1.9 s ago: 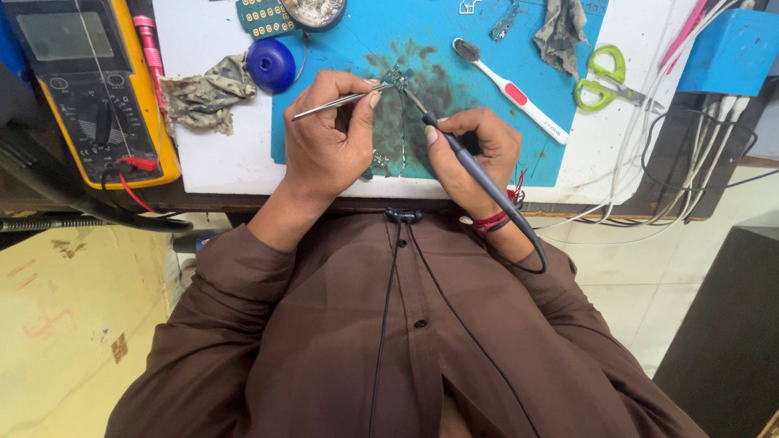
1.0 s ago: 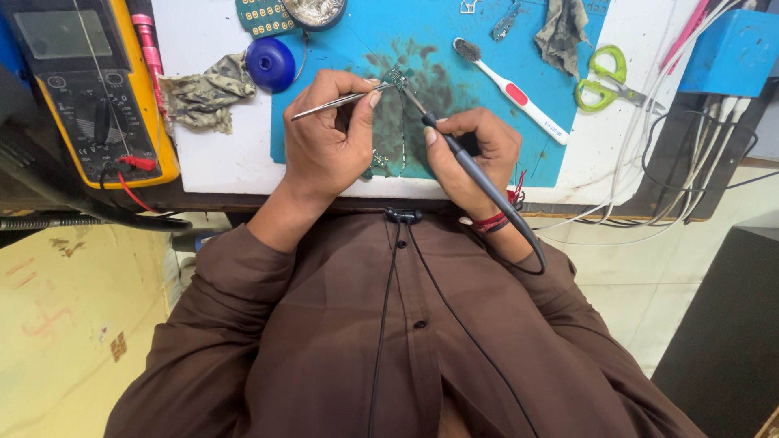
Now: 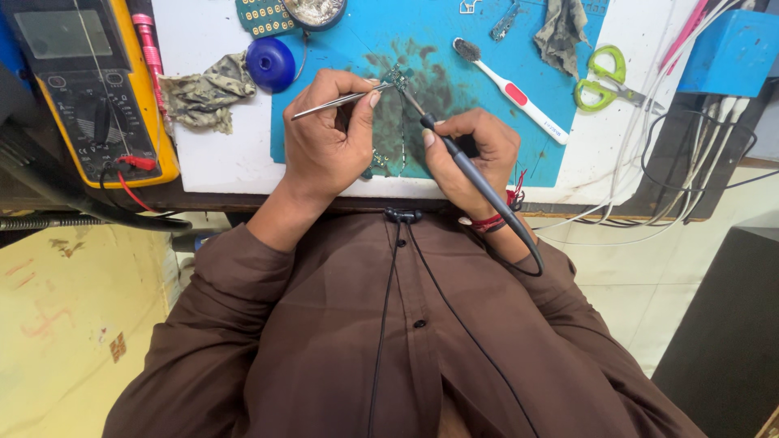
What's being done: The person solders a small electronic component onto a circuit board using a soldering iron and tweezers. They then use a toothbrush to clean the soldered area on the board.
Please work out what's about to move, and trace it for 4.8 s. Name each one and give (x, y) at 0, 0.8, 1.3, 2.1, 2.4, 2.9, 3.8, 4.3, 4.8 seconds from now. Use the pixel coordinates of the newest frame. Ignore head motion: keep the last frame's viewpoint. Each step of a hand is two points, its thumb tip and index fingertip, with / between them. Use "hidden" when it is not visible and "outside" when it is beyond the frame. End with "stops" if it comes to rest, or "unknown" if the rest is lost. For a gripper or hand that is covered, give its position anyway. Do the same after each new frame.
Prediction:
metal tweezers: (341, 101) (340, 102) (340, 101) (344, 163) (325, 149) (272, 110) (301, 111) stops
grey soldering iron: (460, 157) (459, 157) (460, 159) (463, 153) (458, 153) (414, 152) (433, 157) stops
green phone circuit board: (377, 102) (377, 102) (377, 102) (377, 102) (396, 124) (382, 118) stops
left hand: (374, 91)/(363, 89) (373, 91)/(362, 90) (373, 91)/(364, 89) (376, 162)/(365, 149) (352, 145)/(344, 131) (313, 100)/(295, 90) (336, 97)/(325, 96) stops
right hand: (431, 131)/(442, 131) (430, 130)/(442, 130) (430, 133)/(443, 132) (432, 116)/(436, 97) (412, 123)/(430, 91) (395, 135)/(389, 106) (397, 129)/(410, 124) stops

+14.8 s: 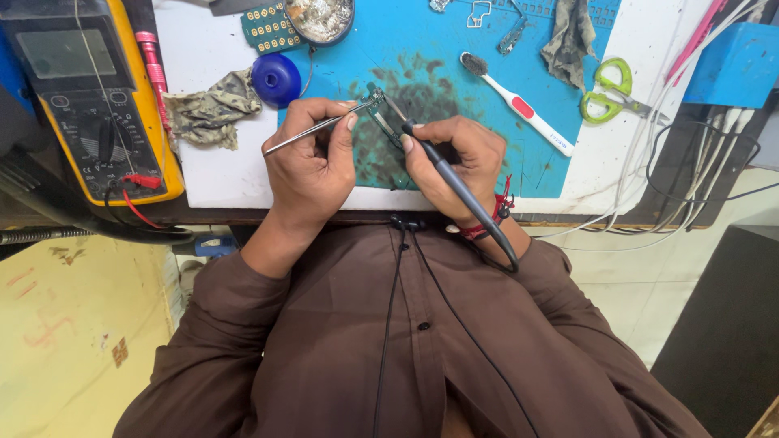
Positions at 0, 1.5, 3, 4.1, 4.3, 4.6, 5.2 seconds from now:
metal tweezers: (318, 128) (316, 126) (315, 126) (301, 125) (290, 125) (282, 126) (280, 126)
grey soldering iron: (443, 168) (443, 176) (438, 172) (423, 157) (418, 156) (427, 150) (402, 137)
green phone circuit board: (391, 130) (391, 130) (391, 130) (388, 125) (390, 109) (430, 98) (439, 68)
left hand: (350, 113)/(339, 112) (349, 112)/(338, 111) (349, 112)/(338, 111) (337, 114)/(325, 106) (326, 110)/(311, 102) (320, 111)/(302, 103) (314, 111)/(296, 103)
right hand: (410, 138)/(422, 134) (409, 147)/(423, 144) (404, 143)/(416, 139) (392, 144)/(399, 110) (403, 137)/(388, 113) (418, 130)/(403, 101) (377, 119)/(379, 81)

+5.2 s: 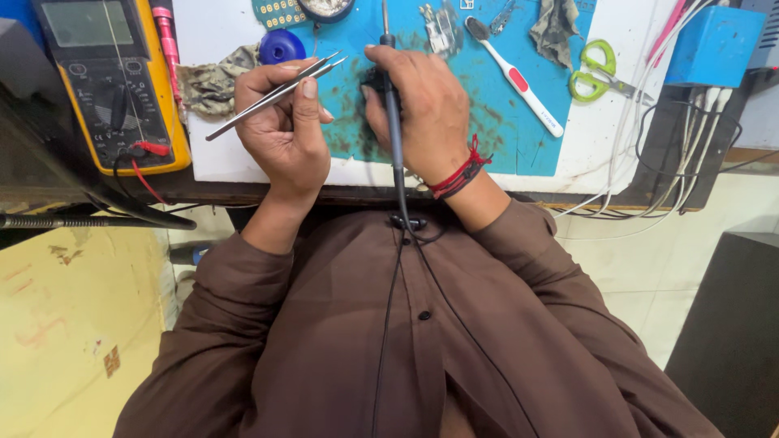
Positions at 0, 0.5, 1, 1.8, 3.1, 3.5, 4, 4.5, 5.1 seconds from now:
metal tweezers: (275, 97) (297, 93) (305, 96) stops
grey soldering iron: (393, 109) (446, 122) (437, 158) stops
green phone circuit board: (428, 43) (414, 54) stops
left hand: (308, 83)/(290, 75) (333, 84)/(319, 78) (340, 86)/(330, 87) stops
right hand: (369, 93)/(370, 51) (419, 105)/(436, 70) (402, 131)/(413, 127) (399, 128)/(410, 123) stops

